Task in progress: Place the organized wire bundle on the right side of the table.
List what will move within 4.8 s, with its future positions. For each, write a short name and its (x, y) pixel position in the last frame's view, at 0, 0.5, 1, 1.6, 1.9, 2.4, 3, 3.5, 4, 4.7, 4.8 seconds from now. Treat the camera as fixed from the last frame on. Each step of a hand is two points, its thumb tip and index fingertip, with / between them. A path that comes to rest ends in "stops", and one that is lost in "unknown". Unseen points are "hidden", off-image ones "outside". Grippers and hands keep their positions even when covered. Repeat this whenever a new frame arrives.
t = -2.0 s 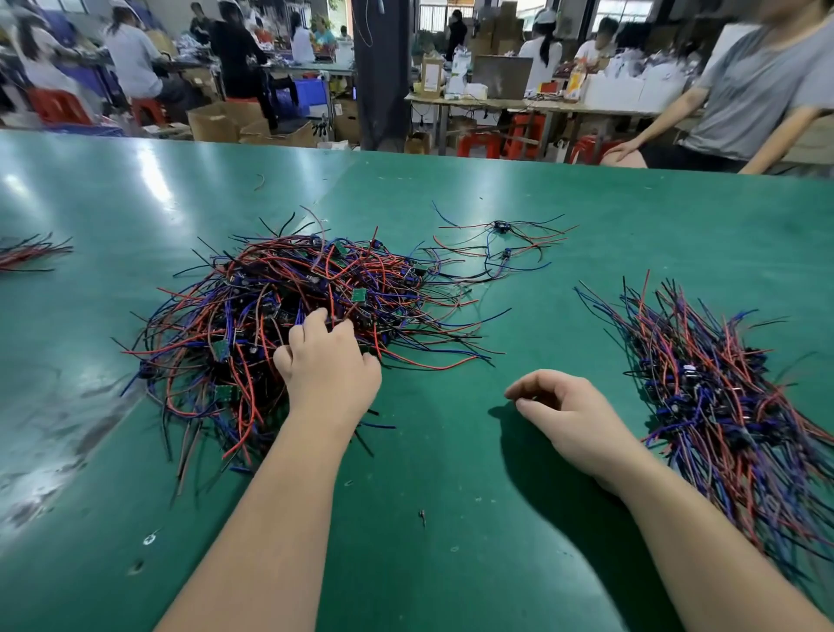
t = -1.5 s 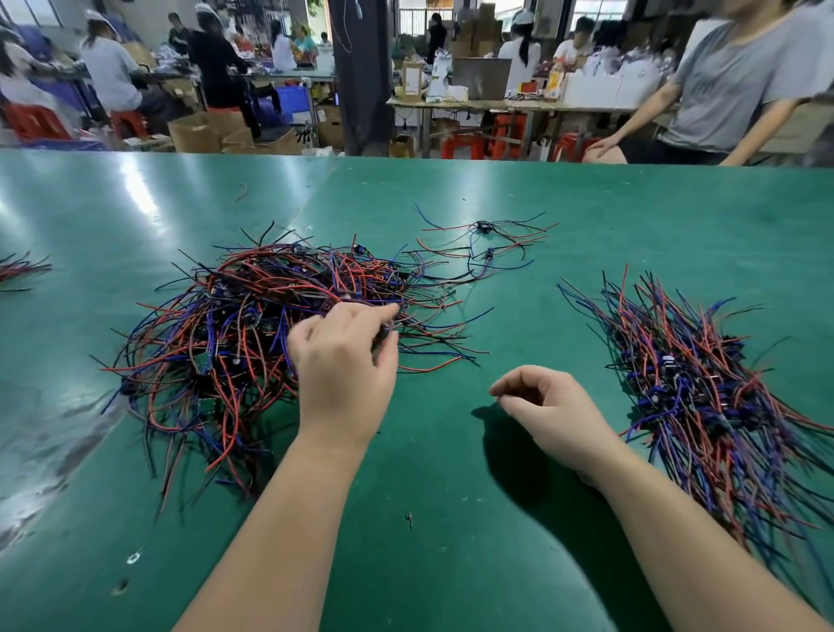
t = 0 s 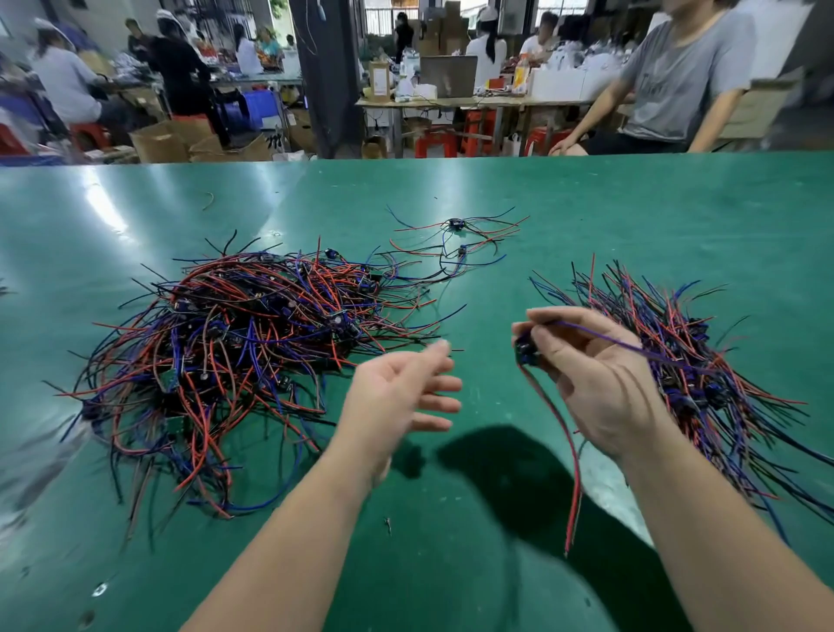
small circuit module with red, blue and black wires: (526, 352) (474, 376) (490, 411) (508, 436) (500, 402) (462, 360) (479, 394) (494, 412) (487, 420) (510, 466) (507, 436)
left hand: (446, 341)/(454, 368) (486, 387)/(479, 386) (506, 424)/(491, 420) (520, 450)/(508, 442) (506, 415)/(496, 407) (474, 370)/(460, 364) (493, 400)/(484, 403) (500, 426)/(498, 419) (495, 436)/(491, 428) (517, 490)/(514, 477) (522, 461)/(508, 445)
right hand: (530, 335)/(529, 319) (474, 363)/(476, 354) (532, 329)/(540, 334) (589, 305)/(598, 311) (610, 300)/(603, 313) (474, 362)/(478, 356) (472, 368)/(483, 368) (515, 342)/(509, 358) (539, 328)/(529, 334) (571, 308)/(554, 329) (559, 315)/(553, 315)

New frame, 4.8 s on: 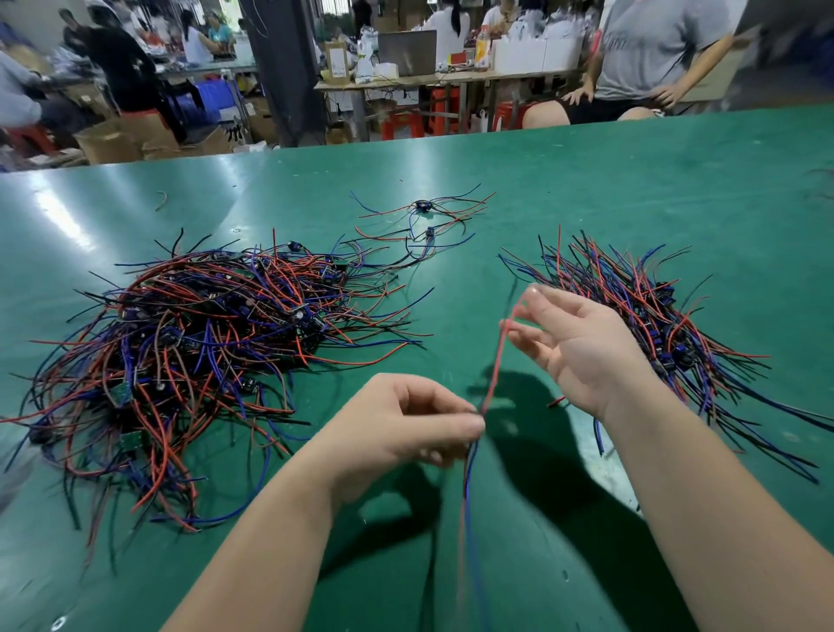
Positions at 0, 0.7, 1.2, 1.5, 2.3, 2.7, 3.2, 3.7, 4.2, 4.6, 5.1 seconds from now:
small circuit module with red, blue and black wires: (478, 417) (569, 279) (690, 352) (676, 365) hidden hidden hidden hidden hidden hidden hidden
small circuit module with red, blue and black wires: hidden hidden hidden hidden hidden hidden hidden (377, 290) (456, 350) (533, 290) (538, 273)
small circuit module with red, blue and black wires: hidden hidden hidden hidden (301, 323) (301, 323) (311, 327) (334, 292) (396, 370) (387, 386) (376, 407)
left hand: (492, 442)/(478, 427) (403, 329)/(438, 352) (395, 352)/(415, 360) (416, 363)/(421, 346) (254, 347)/(274, 288) (286, 333)/(283, 310) (316, 337)/(293, 331) (338, 290)/(325, 298) (420, 370)/(417, 348) (404, 373)/(369, 341) (365, 330)/(384, 310)
right hand: (525, 290)/(519, 290) (558, 286)/(561, 255) (688, 366)/(689, 351) (668, 314)/(661, 315) (454, 368)/(468, 388) (441, 391)/(434, 398) (430, 397)/(424, 407) (430, 399)/(419, 398) (451, 377)/(431, 334) (540, 272)/(530, 277) (548, 311)/(541, 283)

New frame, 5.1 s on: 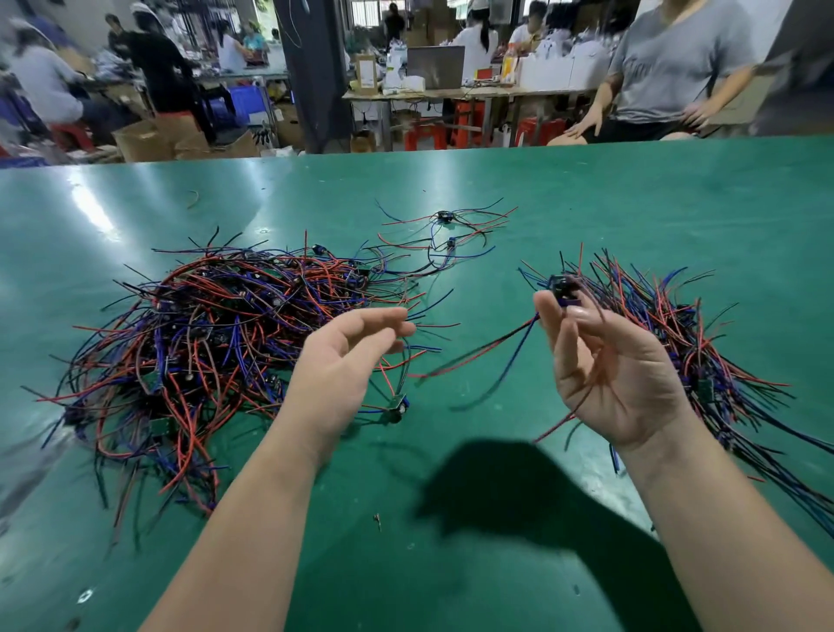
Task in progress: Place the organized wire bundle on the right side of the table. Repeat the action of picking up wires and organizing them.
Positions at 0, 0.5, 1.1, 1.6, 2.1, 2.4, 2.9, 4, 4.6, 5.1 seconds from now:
small circuit module with red, blue and black wires: (564, 289) (476, 353) (462, 393) (469, 386) (476, 393) (495, 390) (479, 417) (446, 345) (491, 341) (462, 376)
left hand: (388, 335)/(408, 316) (492, 389)/(480, 406) (477, 393)/(472, 424) (449, 391)/(463, 386) (476, 415)/(469, 398) (499, 408)/(490, 399) (490, 424)/(482, 419) (431, 343)/(428, 339) (473, 409)/(496, 395) (470, 384)/(464, 374)
right hand: (574, 327)/(566, 299) (484, 373)/(485, 358) (447, 415)/(439, 393) (449, 387)/(448, 377) (469, 371)/(459, 370) (481, 366)/(483, 366) (566, 298)/(554, 302) (483, 392)/(477, 368) (517, 323)/(512, 320) (491, 339)/(490, 343)

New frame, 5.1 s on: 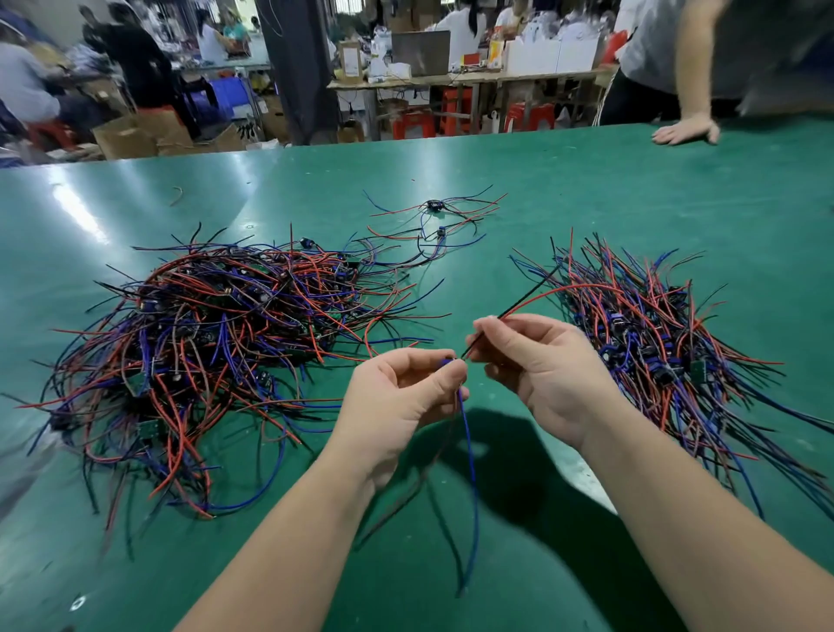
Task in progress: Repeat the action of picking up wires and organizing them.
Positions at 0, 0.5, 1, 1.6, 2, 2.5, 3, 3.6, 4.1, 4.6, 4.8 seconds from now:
small circuit module with red, blue and black wires: (455, 365) (475, 402) (438, 383) (490, 303) (679, 361) (665, 366) hidden hidden hidden hidden hidden
small circuit module with red, blue and black wires: hidden hidden hidden hidden hidden (397, 396) (418, 407) (455, 341) (503, 321) (476, 388) (474, 411)
left hand: (462, 373)/(457, 363) (487, 412)/(484, 398) (449, 373)/(444, 378) (409, 317)/(469, 333) (419, 347)/(439, 346) (377, 387)/(360, 349) (414, 409)/(386, 396) (459, 357)/(460, 365) (468, 373)/(483, 358) (483, 383)/(478, 399) (492, 397)/(484, 417)
right hand: (483, 327)/(481, 331) (555, 297)/(571, 291) (544, 310)/(575, 290) (491, 310)/(491, 301) (675, 364)/(684, 357) (667, 361)/(692, 372) (427, 426)/(434, 427) (452, 354)/(440, 357) (505, 305)/(490, 303) (458, 360)/(481, 370) (516, 310)/(526, 323)

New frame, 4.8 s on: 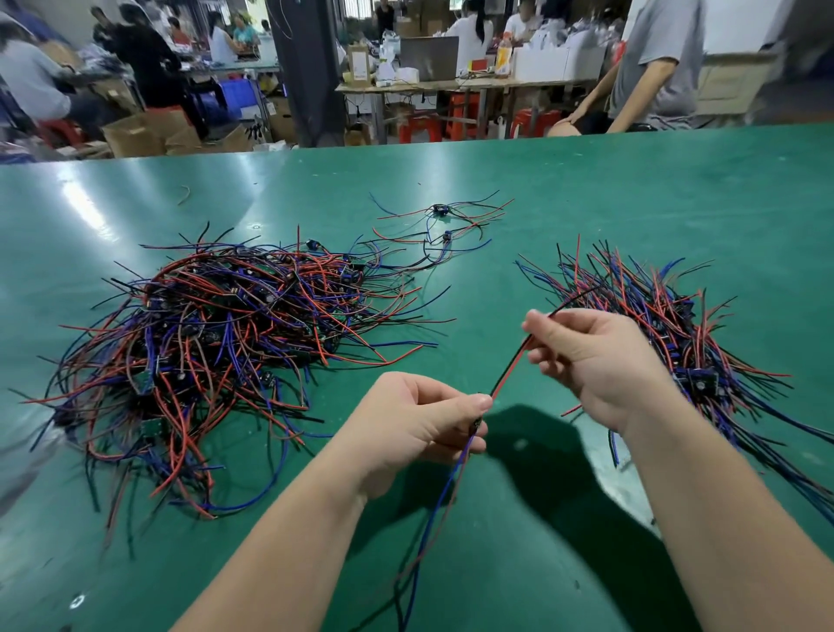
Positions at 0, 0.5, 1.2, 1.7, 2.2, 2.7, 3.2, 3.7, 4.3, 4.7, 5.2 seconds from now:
small circuit module with red, blue and black wires: (477, 417) (490, 450) (411, 319) (558, 339) (574, 342) (474, 394) (498, 415) (499, 414) (498, 429) (433, 358) (452, 383)
left hand: (496, 404)/(487, 424) (504, 451)/(495, 452) (400, 325)/(408, 320) (449, 394)/(463, 379) (376, 378)/(394, 334) (487, 392)/(481, 408) (509, 427)/(499, 425) (510, 430)/(499, 427) (511, 444)/(492, 437) (440, 350)/(441, 365) (456, 369)/(450, 379)
right hand: (521, 317)/(531, 330) (567, 286)/(582, 309) (466, 355)/(475, 310) (569, 302)/(517, 290) (584, 308)/(509, 302) (456, 369)/(474, 375) (543, 324)/(529, 330) (528, 335)/(519, 332) (589, 294)/(595, 304) (607, 297)/(619, 292) (453, 374)/(450, 391)

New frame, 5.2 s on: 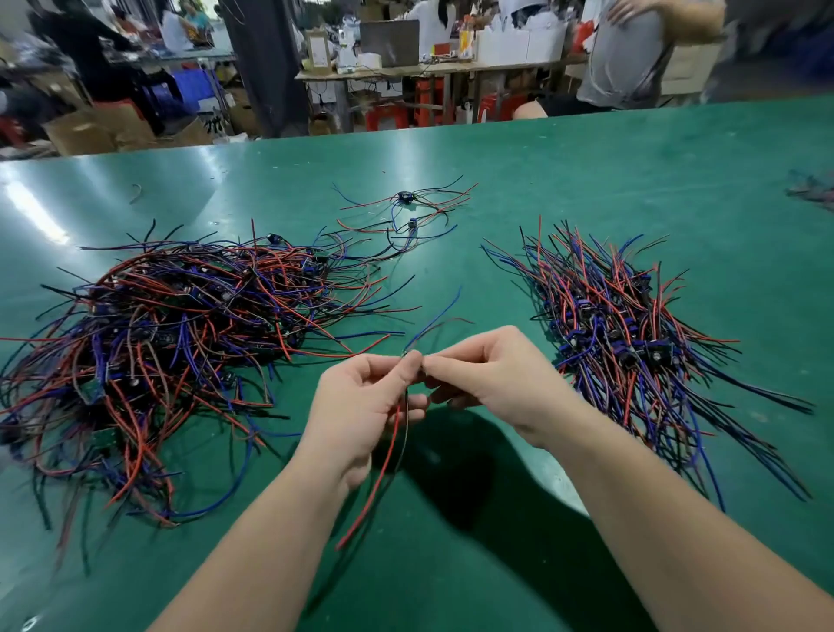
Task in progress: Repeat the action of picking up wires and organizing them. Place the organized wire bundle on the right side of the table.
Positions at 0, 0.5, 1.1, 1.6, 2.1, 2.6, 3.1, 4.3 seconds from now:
small circuit module with red, blue and black wires: (416, 369) (434, 340) (580, 340) hidden hidden hidden hidden hidden
small circuit module with red, blue and black wires: hidden hidden hidden hidden hidden (250, 301) (358, 311) (439, 371)
left hand: (420, 355)/(416, 365) (427, 380)/(439, 334) (384, 390)/(355, 357) (318, 317)/(307, 274) (291, 335)/(252, 307) (268, 291)/(260, 267) (351, 307)/(352, 255) (450, 382)/(447, 371)
right hand: (416, 360)/(413, 377) (436, 339)/(443, 333) (580, 342)/(595, 341) (489, 307)/(480, 300) (449, 347)/(441, 346) (449, 340)/(438, 340) (436, 335)/(419, 336) (487, 301)/(490, 301)

